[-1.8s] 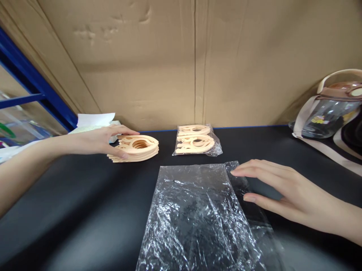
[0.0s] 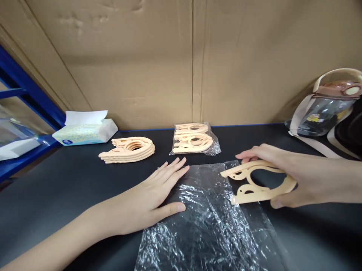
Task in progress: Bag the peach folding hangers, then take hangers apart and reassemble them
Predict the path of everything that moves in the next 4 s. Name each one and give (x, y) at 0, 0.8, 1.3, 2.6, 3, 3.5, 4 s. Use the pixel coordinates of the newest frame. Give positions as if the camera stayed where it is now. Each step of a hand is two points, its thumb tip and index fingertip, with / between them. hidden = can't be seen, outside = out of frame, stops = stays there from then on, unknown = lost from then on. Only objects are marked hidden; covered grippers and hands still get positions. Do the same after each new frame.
clear plastic bag: (201, 215) (206, 219) (209, 221) (201, 219) stops
peach folding hanger: (257, 181) (216, 187) (194, 186) (184, 188) (182, 187) stops
left hand: (183, 208)/(189, 167) (189, 212)/(190, 165) (191, 212)/(192, 165) (167, 197)/(185, 171) (170, 202)/(185, 170) stops
right hand: (271, 189)/(237, 160) (237, 196)/(221, 153) (221, 189)/(214, 159) (223, 194)/(210, 168) (222, 199)/(207, 171) (222, 204)/(206, 175) (223, 199)/(207, 173)

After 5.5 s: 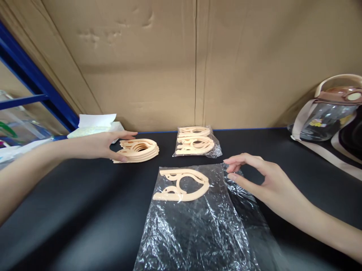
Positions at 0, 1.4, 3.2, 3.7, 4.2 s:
peach folding hanger: (137, 145) (214, 198) hidden hidden hidden
left hand: (132, 156)/(136, 134) (208, 209)/(194, 163) (150, 194)/(177, 175) (153, 190)/(177, 175) (153, 184)/(176, 173)
right hand: (229, 174)/(224, 166) (221, 209)/(211, 170) unknown

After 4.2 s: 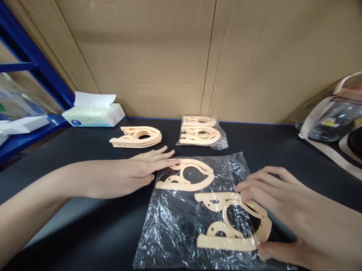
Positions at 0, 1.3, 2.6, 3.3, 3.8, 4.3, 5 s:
clear plastic bag: (201, 207) (204, 208) (208, 199) (207, 199) (205, 200) (211, 201) (211, 201)
peach folding hanger: (186, 175) (190, 174) (191, 168) (183, 173) stops
peach folding hanger: hidden (193, 222) (192, 208) (191, 207) (187, 207) (188, 215) (188, 215)
peach folding hanger: (137, 134) (137, 134) (137, 134) (137, 134) (141, 134) (145, 133) (218, 193)
left hand: (156, 171)/(180, 161) (165, 254)/(185, 170) (178, 232)/(186, 151) (140, 152)/(139, 123) (137, 151)/(140, 123) (143, 147)/(145, 116) (199, 209)/(219, 163)

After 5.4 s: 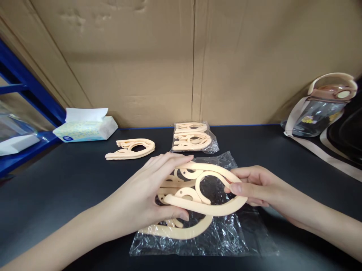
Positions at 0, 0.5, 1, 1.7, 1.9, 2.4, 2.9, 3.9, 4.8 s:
left hand: (189, 216)/(194, 161) (185, 213)/(193, 161) (183, 202)/(192, 165) (185, 202)/(194, 163) (184, 204)/(194, 164) (185, 207)/(195, 162) (187, 205)/(196, 167) (189, 217)/(198, 167) (188, 203)/(196, 168)
right hand: (223, 187)/(224, 199) (225, 186)/(225, 198) (222, 186)/(229, 196) (225, 188)/(227, 199) (225, 188)/(227, 199) (225, 188)/(226, 201) (222, 212)/(219, 177) (223, 186)/(228, 198) (220, 209)/(213, 170)

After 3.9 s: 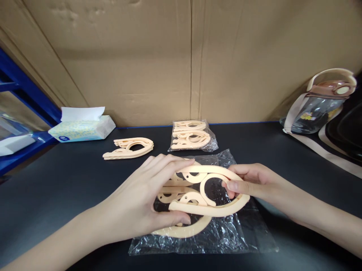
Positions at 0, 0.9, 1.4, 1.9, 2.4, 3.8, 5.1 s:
clear plastic bag: (201, 203) (201, 203) (201, 203) (195, 202) (196, 201) (211, 216) (208, 217)
peach folding hanger: (174, 180) (174, 180) (174, 180) (174, 180) (174, 180) (191, 191) hidden
peach folding hanger: (178, 221) (178, 221) (178, 221) (178, 221) (178, 221) (202, 240) (197, 238)
peach folding hanger: (208, 190) (205, 188) (212, 195) (260, 167) (239, 174) (200, 185) (193, 187)
left hand: (188, 216)/(196, 165) (187, 202)/(195, 166) (195, 212)/(202, 172) (165, 168)/(170, 162) (158, 170)/(171, 164) (165, 173)/(177, 174) (173, 179)/(177, 176)
right hand: (222, 184)/(228, 196) (219, 208)/(212, 168) (222, 214)/(211, 171) (267, 173)/(249, 141) (248, 190)/(231, 152) (227, 192)/(218, 153) (218, 191)/(213, 160)

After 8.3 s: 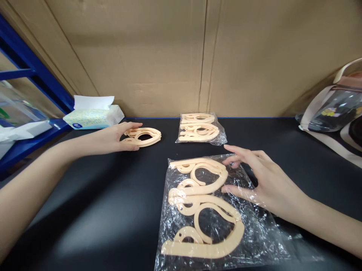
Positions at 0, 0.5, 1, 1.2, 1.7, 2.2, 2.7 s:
peach folding hanger: (140, 135) (140, 130) (204, 171) (211, 181) (217, 173) (226, 185) (274, 165)
left hand: (141, 144)/(140, 124) (146, 139)/(140, 120) (199, 189)/(201, 145) (211, 206)/(212, 156) (200, 192)/(199, 150) (212, 202)/(214, 161) (187, 196)/(187, 147)
right hand: (224, 186)/(223, 148) (230, 178)/(221, 152) (245, 168)/(235, 151) (230, 176)/(240, 188) (237, 170)/(230, 173) (224, 211)/(218, 164) (269, 179)/(257, 135)

